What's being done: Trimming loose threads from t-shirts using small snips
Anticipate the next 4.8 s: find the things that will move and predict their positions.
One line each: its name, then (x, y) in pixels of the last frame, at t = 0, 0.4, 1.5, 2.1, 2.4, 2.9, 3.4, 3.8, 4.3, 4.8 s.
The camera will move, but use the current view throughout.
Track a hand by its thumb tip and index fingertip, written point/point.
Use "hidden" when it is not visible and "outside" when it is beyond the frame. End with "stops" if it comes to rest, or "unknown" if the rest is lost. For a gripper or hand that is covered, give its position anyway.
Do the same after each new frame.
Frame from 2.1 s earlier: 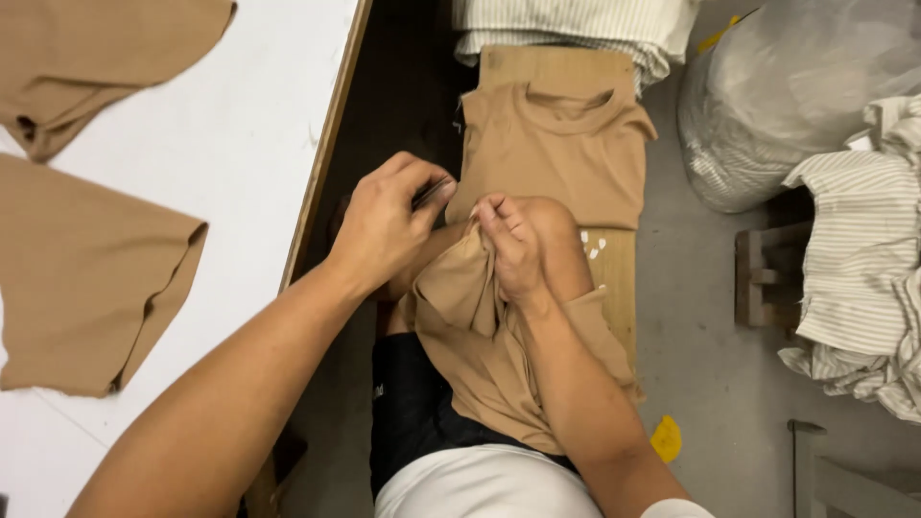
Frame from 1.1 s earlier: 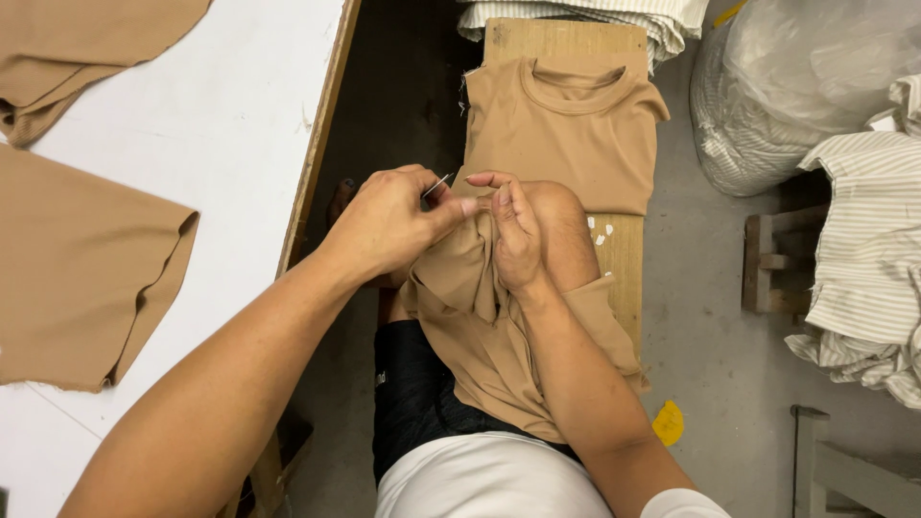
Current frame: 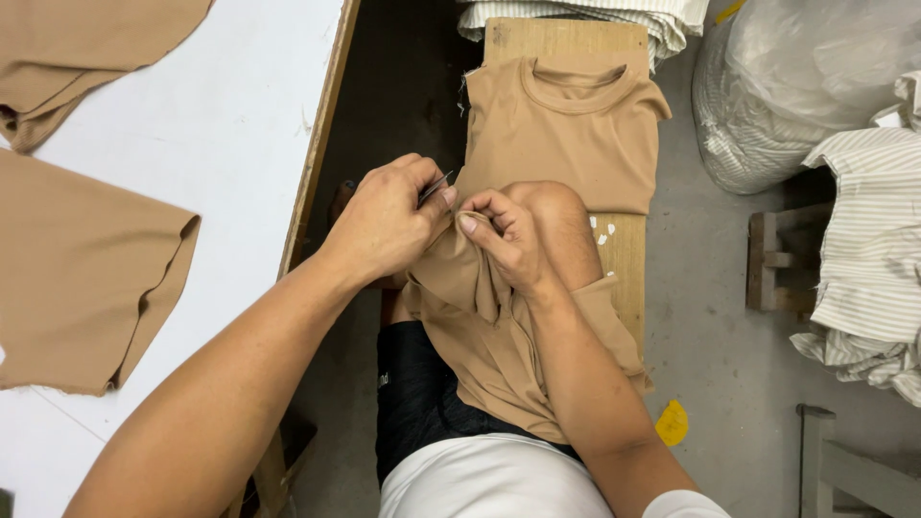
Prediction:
tan t-shirt: (497, 328) (495, 323) (568, 381) (602, 369) (616, 373) (558, 342) (565, 345) (561, 344) (579, 345) (569, 324)
small blue-handled thread snips: (432, 190) (430, 184) (521, 307) (509, 286) (501, 272) (488, 249) (474, 272) (501, 279) (551, 317) (470, 222)
left hand: (447, 196)/(440, 205) (459, 199)/(459, 214) (493, 317)/(497, 304) (557, 407)/(538, 375) (519, 334)/(522, 309) (523, 239)/(519, 280) (512, 229)/(515, 265) (544, 272)/(551, 298) (526, 334)/(545, 314) (498, 210)/(507, 229)
right hand: (460, 223)/(457, 212) (455, 221)/(454, 221) (568, 337)/(571, 345) (644, 383)/(696, 401) (693, 354)/(713, 367) (581, 289)/(579, 288) (609, 299)/(588, 274) (606, 290)/(608, 273) (603, 324)/(595, 294) (643, 283)/(638, 282)

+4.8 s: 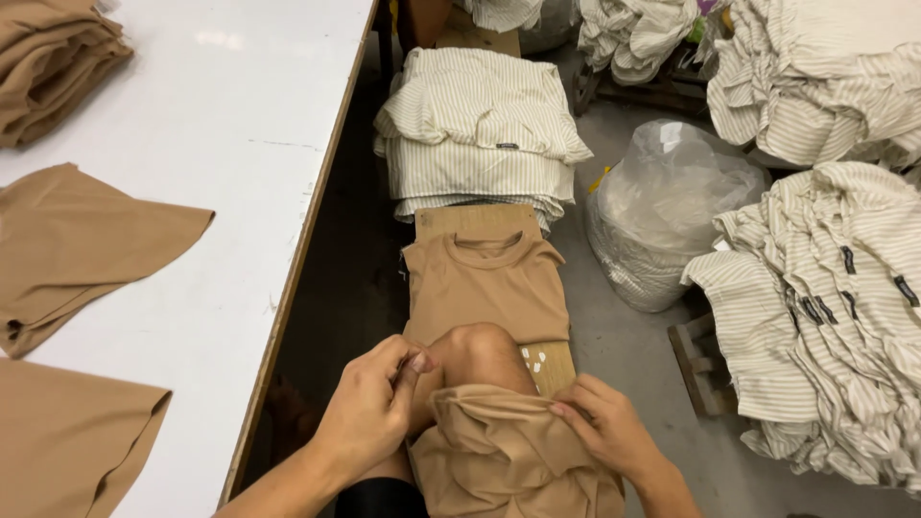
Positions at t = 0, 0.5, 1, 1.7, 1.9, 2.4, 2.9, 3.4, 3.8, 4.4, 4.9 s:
tan t-shirt: (507, 458) (514, 451) (508, 466) (498, 471) (501, 472) (499, 473) (506, 476) (470, 429) (505, 417) stops
small blue-handled thread snips: (397, 374) hidden hidden (437, 375) (428, 373) (427, 383) (425, 394) (424, 406) (440, 418) (435, 407) (432, 426)
left hand: (418, 361)/(429, 375) (341, 321)/(336, 274) (408, 372)/(408, 355) (437, 382)/(434, 384) (419, 383)/(422, 381) (429, 390)/(436, 393) (424, 410)/(421, 398) (445, 410)/(427, 426) (450, 420)/(435, 433) (459, 410)/(451, 423) (465, 400)/(465, 423)
right hand: (558, 405)/(556, 406) (575, 370)/(573, 379) (577, 384)/(571, 393) (560, 390)/(554, 397) (565, 380)/(557, 389) (561, 379)/(555, 390) (565, 357)/(555, 367) (480, 406)/(495, 409) (459, 432)/(458, 420) (463, 441)/(463, 446) (460, 448)/(462, 444)

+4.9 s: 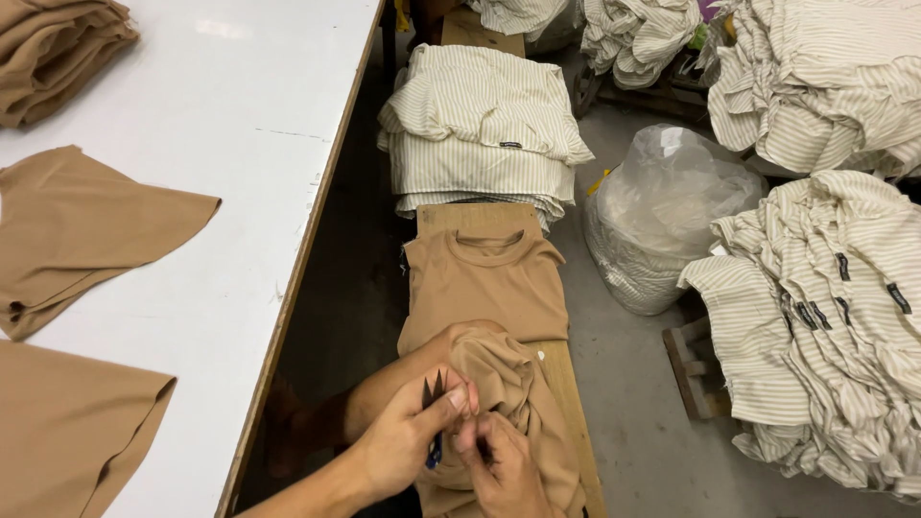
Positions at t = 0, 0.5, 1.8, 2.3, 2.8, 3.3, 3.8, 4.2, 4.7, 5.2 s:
tan t-shirt: (501, 406) (494, 417) (507, 420) (485, 440) (507, 426) (502, 442) (516, 452) (508, 431) (516, 427) (497, 442)
small blue-handled thread snips: (433, 414) hidden (377, 376) (361, 344) (437, 412) hidden hidden hidden hidden hidden
left hand: (467, 389)/(465, 412) (430, 430)/(437, 419) (442, 376)/(377, 387) (407, 334)/(359, 355) (463, 413)/(462, 417) (454, 472)/(445, 466) (450, 443)/(440, 439) (473, 451)/(458, 450) (461, 458)/(448, 454) (445, 454)/(450, 450)
right hand: (458, 438)/(460, 435) (489, 446)/(489, 458) (456, 426)/(457, 441) (492, 447)/(502, 466) (467, 466)/(455, 462) (517, 470)/(535, 483) (592, 446)/(610, 459) (487, 478)/(493, 432) (476, 461)/(476, 451) (525, 446)/(540, 453)

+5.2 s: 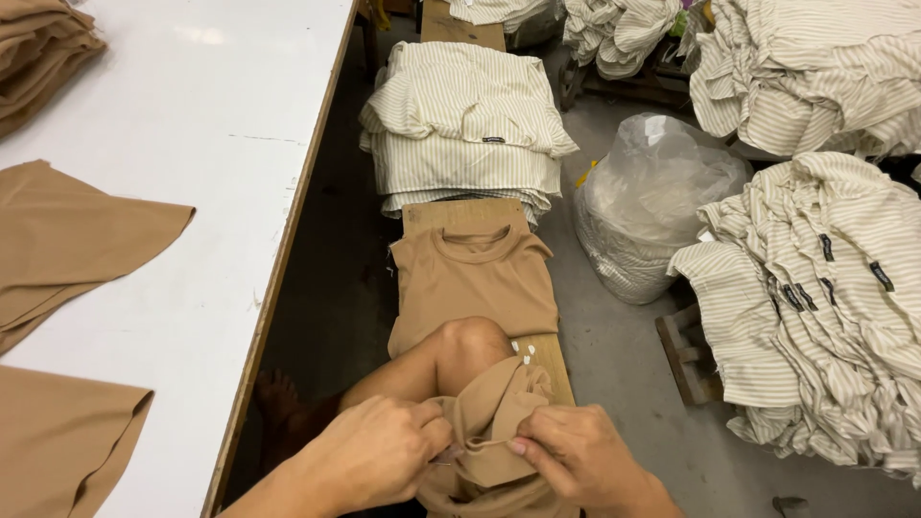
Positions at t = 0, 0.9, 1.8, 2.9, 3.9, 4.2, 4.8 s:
tan t-shirt: (486, 439) (482, 429) (511, 434) (488, 445) (505, 433) (479, 442) (489, 442)
small blue-handled thread snips: hidden (399, 416) (423, 424) (374, 408) (393, 433) (391, 435) hidden
left hand: (435, 453)/(440, 450) (410, 352)/(411, 390) (438, 388)/(445, 422) (393, 350)/(391, 385) (410, 376)/(415, 411) (414, 374)/(414, 412) (485, 517)/(440, 508)
right hand: (514, 442)/(529, 447) (472, 438)/(479, 457) (439, 471)/(450, 440) (537, 459)/(546, 467) (443, 457)/(447, 462) (478, 453)/(484, 457) (507, 493)/(516, 489)

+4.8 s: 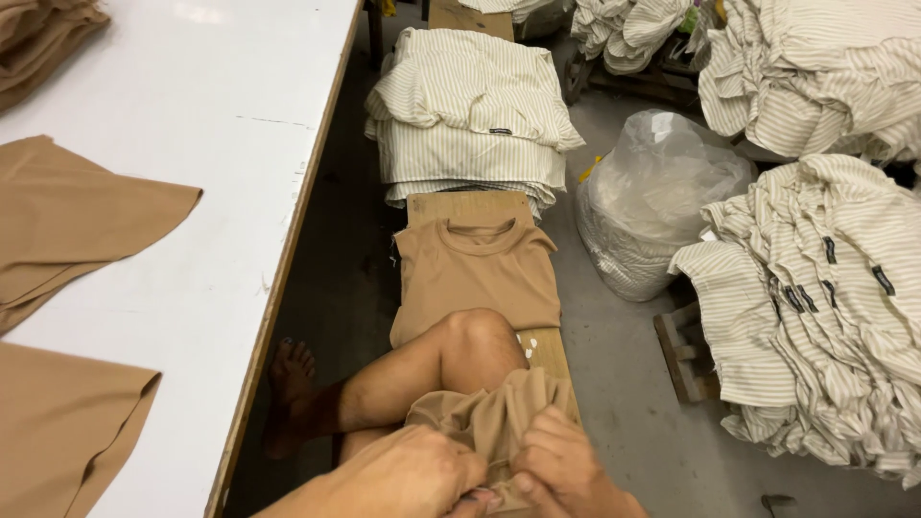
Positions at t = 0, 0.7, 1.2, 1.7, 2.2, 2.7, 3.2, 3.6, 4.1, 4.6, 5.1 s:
tan t-shirt: (497, 432) (505, 453) (505, 435) (490, 436) (487, 441) (506, 427) (491, 451) (491, 454) (512, 449) (478, 457) (478, 453)
small blue-handled thread snips: hidden hidden hidden hidden hidden hidden (419, 428) (381, 368) (344, 327) (319, 300) hidden
left hand: (491, 507)/(446, 496) (474, 443)/(445, 441) (504, 477)/(461, 436) (488, 489)/(457, 491) (437, 440)/(396, 448) (483, 468)/(431, 480) (474, 436)/(422, 444) (431, 366)/(379, 380) (332, 268)/(322, 309) (334, 310)/(313, 317) (325, 295)/(317, 303)
right hand: (516, 483)/(523, 479) (570, 458)/(566, 469) (507, 456)/(516, 469) (504, 477)/(517, 483) (636, 445)/(639, 453) (489, 507)/(482, 462) (516, 453)/(520, 459) (553, 429)/(563, 448) (633, 406)/(623, 418) outside outside

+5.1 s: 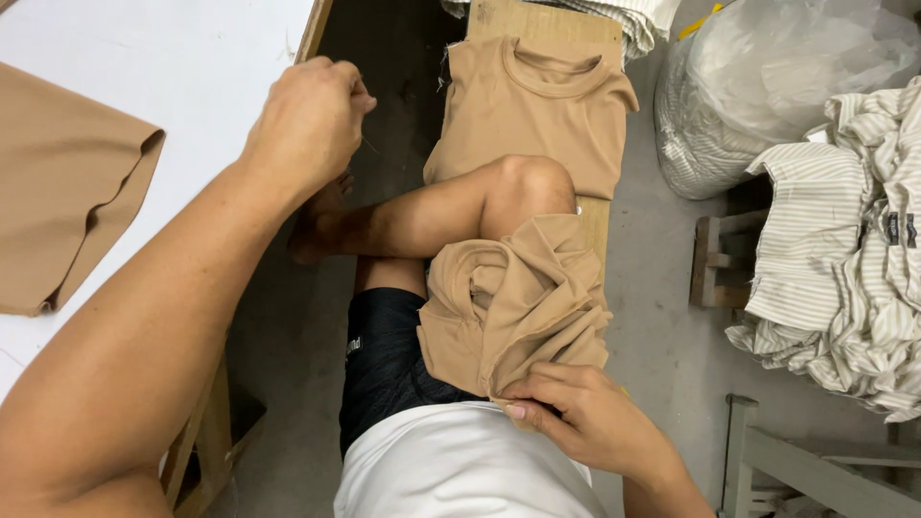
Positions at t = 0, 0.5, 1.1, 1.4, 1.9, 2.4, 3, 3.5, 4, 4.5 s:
tan t-shirt: (514, 309) (516, 310) (516, 310) (513, 310) (515, 309) (513, 310) (529, 310) (585, 343) (537, 320) (548, 317)
left hand: (365, 96)/(355, 104) (376, 90)/(360, 96) (342, 113)/(392, 48) (354, 88)/(382, 74) (339, 110)/(389, 76) (346, 67)/(349, 19) (521, 330)/(485, 292) (524, 264)/(524, 269) (360, 85)/(367, 52) outside
right hand: (510, 409)/(497, 400) (505, 407)/(492, 399) (507, 397)/(493, 388) (506, 396)/(493, 388) (509, 395)/(496, 386) (514, 398)/(500, 387) (556, 318)/(558, 292) (664, 375)/(651, 357) (610, 271)/(600, 279) (641, 261)/(627, 248)

